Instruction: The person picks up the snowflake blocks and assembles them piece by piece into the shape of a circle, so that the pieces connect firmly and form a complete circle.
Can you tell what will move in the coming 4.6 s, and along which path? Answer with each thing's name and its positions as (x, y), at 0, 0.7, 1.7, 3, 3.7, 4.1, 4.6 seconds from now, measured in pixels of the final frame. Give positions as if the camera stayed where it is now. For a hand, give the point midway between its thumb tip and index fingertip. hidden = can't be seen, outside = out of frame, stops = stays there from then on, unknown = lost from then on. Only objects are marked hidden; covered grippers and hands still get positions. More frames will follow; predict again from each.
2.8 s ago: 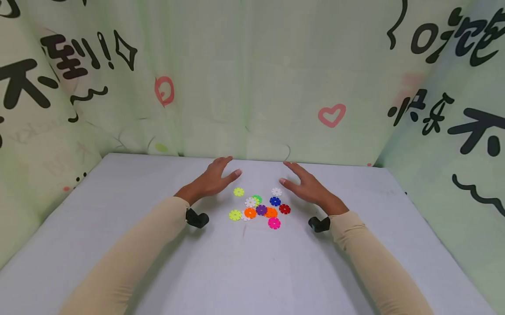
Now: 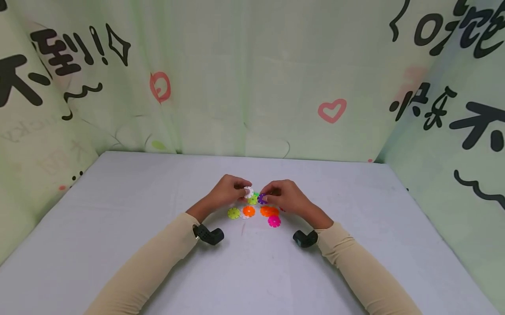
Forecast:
white snowflake block: (249, 192) (251, 192) (250, 196) (248, 199) (248, 202) stops
purple snowflake block: (262, 199) (261, 191) (256, 192) (255, 190) (256, 193) stops
right hand: (269, 196) (270, 189) (266, 194) (271, 190) (281, 195) stops

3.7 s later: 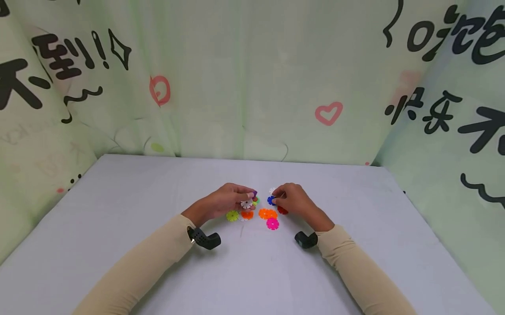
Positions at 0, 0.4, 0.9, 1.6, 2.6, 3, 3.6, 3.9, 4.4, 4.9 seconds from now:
blue snowflake block: (271, 200) (271, 201) (272, 200) (267, 194) (260, 197) (259, 193) (259, 194) (259, 190) (260, 192) (253, 189)
right hand: (279, 198) (278, 200) (277, 198) (275, 192) (269, 193) (269, 191) (268, 192) (269, 187) (269, 189) (270, 194)

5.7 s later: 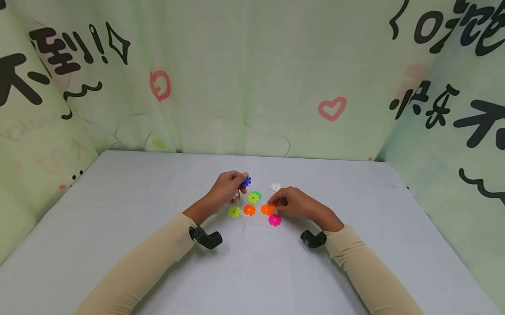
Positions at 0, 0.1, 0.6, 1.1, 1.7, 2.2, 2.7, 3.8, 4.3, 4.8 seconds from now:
white snowflake block: (236, 197) (236, 197) (237, 203) (236, 206) (238, 209) (240, 209) (239, 209) (236, 203) stops
blue snowflake block: (245, 182) (246, 183) (248, 189) (248, 192) (251, 194) (252, 193) (252, 193) (247, 191) stops
orange snowflake block: (271, 209) (272, 210) (273, 208) (273, 199) (268, 193) (264, 190) (261, 190) (256, 188) (251, 184) (250, 183)
left hand: (254, 178) (254, 179) (257, 183) (257, 186) (260, 188) (262, 188) (263, 187) (259, 183) (254, 180) (258, 177)
right hand: (278, 207) (278, 209) (281, 208) (278, 196) (275, 190) (272, 188) (270, 190) (267, 187) (272, 200) (274, 208)

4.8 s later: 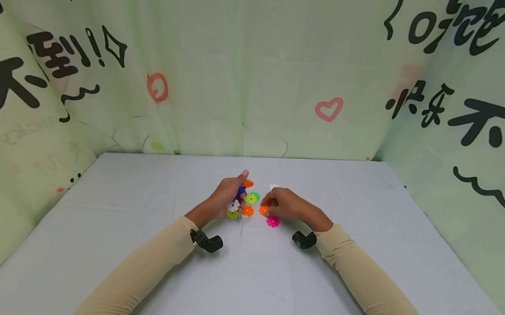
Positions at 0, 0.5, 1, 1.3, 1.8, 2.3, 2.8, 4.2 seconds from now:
orange snowflake block: (264, 210) (263, 211) (263, 197) (263, 191) (262, 193) (261, 188) (259, 186) (250, 186)
left hand: (256, 178) (259, 185) (258, 187) (258, 189) (263, 192) (262, 187) (262, 188) (258, 186)
right hand: (271, 208) (271, 205) (270, 193) (271, 187) (270, 187) (270, 185) (267, 184) (282, 184)

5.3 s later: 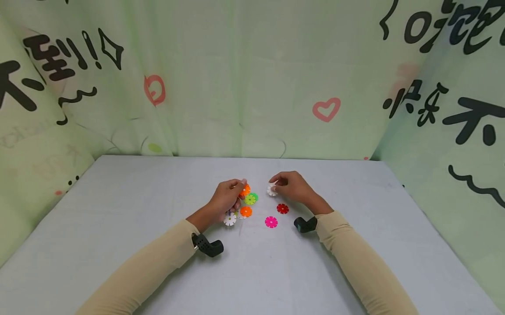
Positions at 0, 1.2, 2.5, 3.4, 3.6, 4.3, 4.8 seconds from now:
white snowflake block: (230, 219) (230, 222) (235, 223) (240, 229) (243, 226) (243, 225) (240, 227)
purple snowflake block: (229, 212) (229, 215) (233, 216) (237, 220) stops
orange snowflake block: (242, 195) hidden hidden (237, 203) stops
orange snowflake block: (245, 189) (247, 194) (249, 195) (240, 195) stops
white snowflake block: (271, 190) (263, 192) (256, 191) (249, 190) (246, 186) stops
right hand: (278, 186) (270, 191) (265, 192) (267, 187) (265, 191) (257, 195) (259, 196)

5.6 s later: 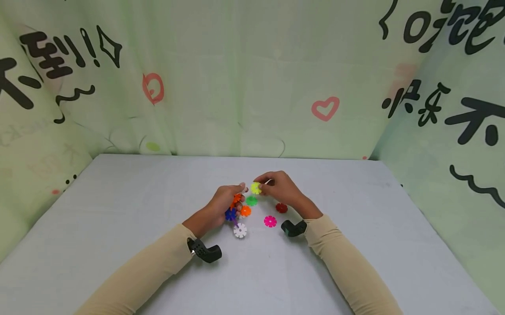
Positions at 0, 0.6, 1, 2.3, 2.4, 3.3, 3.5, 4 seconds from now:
yellow snowflake block: (256, 188) (256, 185) (255, 186) (255, 184) (255, 184) (246, 182) stops
right hand: (263, 185) (264, 181) (263, 182) (262, 181) (264, 180) (259, 196) (257, 200) (257, 200)

